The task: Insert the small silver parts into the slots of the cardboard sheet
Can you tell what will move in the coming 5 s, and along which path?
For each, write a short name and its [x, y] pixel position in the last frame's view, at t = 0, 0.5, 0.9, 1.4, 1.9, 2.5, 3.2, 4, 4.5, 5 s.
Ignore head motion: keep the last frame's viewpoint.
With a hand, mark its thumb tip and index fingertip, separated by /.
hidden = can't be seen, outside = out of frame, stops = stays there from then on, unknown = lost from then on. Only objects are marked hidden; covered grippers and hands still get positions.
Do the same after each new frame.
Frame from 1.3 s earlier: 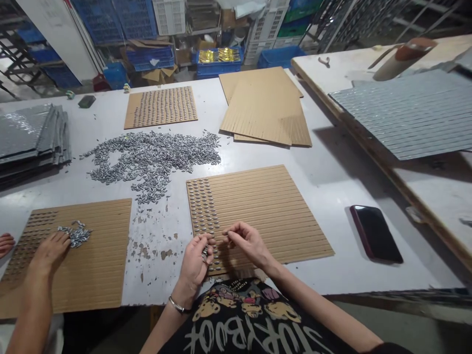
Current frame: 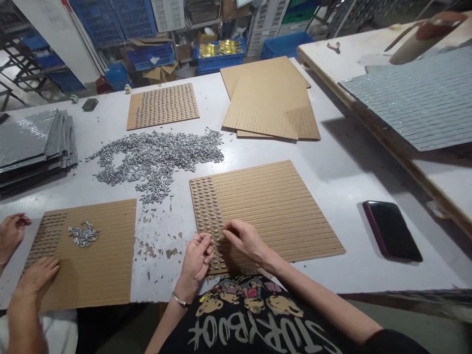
handful of small silver parts: [205, 252] [200, 248] [200, 252] [217, 262] [198, 253] [202, 258] [218, 265] [199, 261] [200, 266] [218, 275]
left hand: [210, 236]/[210, 239] [203, 235]/[203, 233] [206, 238]/[205, 235] [224, 249]/[222, 251] [200, 240]/[201, 238] [201, 241]/[206, 242] [219, 250]/[220, 247] [200, 246]/[201, 245] [207, 253]/[206, 252] [220, 257]/[222, 260]
right hand: [224, 232]/[223, 233] [230, 232]/[230, 238] [227, 232]/[230, 232] [227, 248]/[228, 253] [235, 233]/[236, 235] [229, 238]/[227, 236] [223, 253]/[223, 259] [230, 241]/[229, 245] [226, 243]/[227, 241] [231, 254]/[232, 256]

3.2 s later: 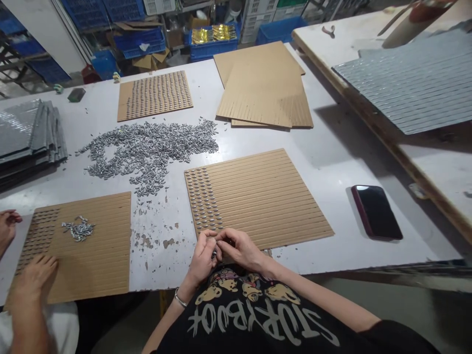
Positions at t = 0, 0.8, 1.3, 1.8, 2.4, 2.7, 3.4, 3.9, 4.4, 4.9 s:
handful of small silver parts: [214, 253] [196, 250] [196, 254] [214, 262] [202, 254] [208, 264] [199, 262] [206, 274] [223, 275] [206, 276]
left hand: [214, 238]/[216, 236] [196, 235]/[197, 234] [203, 241]/[202, 241] [215, 244]/[218, 248] [205, 242]/[205, 239] [213, 247]/[214, 249] [199, 246]/[199, 249] [209, 258]/[207, 255] [226, 264]/[225, 261] [208, 260]/[208, 258]
right hand: [219, 241]/[219, 246] [226, 229]/[224, 234] [221, 232]/[223, 230] [226, 241]/[227, 244] [225, 234]/[224, 234] [222, 245]/[221, 246] [227, 241]/[227, 243] [227, 237]/[225, 237] [233, 259]/[233, 261] [227, 246]/[225, 248]

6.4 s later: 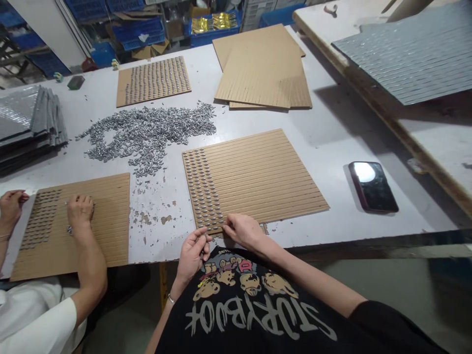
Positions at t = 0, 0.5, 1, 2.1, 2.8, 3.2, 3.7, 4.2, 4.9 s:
handful of small silver parts: [202, 249] [209, 222] [189, 167] [195, 161] [191, 167] [192, 168] [190, 169] [201, 171] [200, 181]
left hand: [205, 236]/[206, 231] [211, 207]/[211, 207] [189, 154]/[188, 158] [196, 155]/[194, 152] [192, 153]/[192, 160] [194, 155]/[195, 157] [190, 162]/[190, 159] [198, 156]/[204, 157] [206, 167]/[204, 175]
right hand: [226, 225]/[229, 229] [219, 199]/[221, 205] [206, 147]/[206, 151] [209, 143]/[210, 148] [200, 149]/[201, 152] [207, 152]/[206, 155] [209, 154]/[208, 153] [206, 167]/[204, 170] [208, 166]/[208, 170]

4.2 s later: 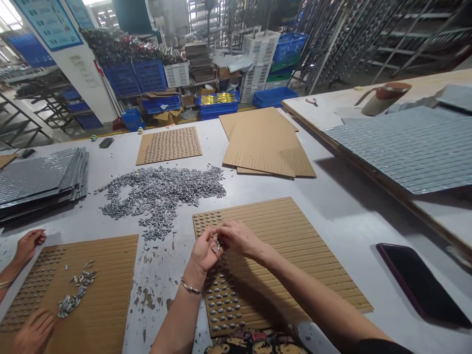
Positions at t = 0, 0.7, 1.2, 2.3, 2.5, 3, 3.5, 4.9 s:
handful of small silver parts: [217, 244] [217, 258] [202, 245] [209, 245] [215, 258] [208, 255] [205, 245] [206, 251]
left hand: [214, 226]/[220, 229] [224, 243]/[220, 249] [204, 230]/[206, 235] [199, 233]/[210, 232] [218, 239]/[220, 244] [211, 239]/[210, 243] [194, 234]/[203, 232] [208, 238]/[207, 240]
right hand: [221, 236]/[220, 239] [226, 243]/[224, 244] [225, 223]/[226, 226] [215, 246]/[215, 248] [222, 242]/[223, 245] [226, 230]/[230, 235] [225, 224]/[226, 218] [225, 228]/[226, 234]

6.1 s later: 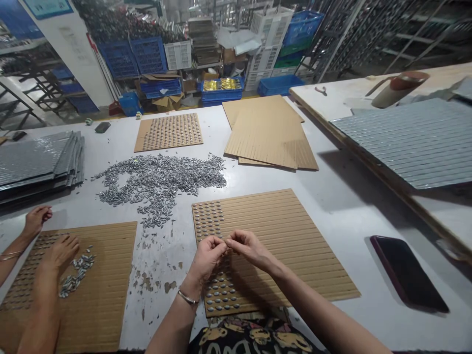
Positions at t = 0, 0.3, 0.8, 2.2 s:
handful of small silver parts: [219, 253] [206, 244] [205, 235] [157, 240]
left hand: [228, 242]/[224, 247] [209, 231]/[208, 232] [189, 224]/[204, 219] [161, 230]/[159, 228]
right hand: [227, 240]/[229, 245] [226, 219]/[225, 224] [222, 225]/[221, 225] [231, 223]/[232, 222]

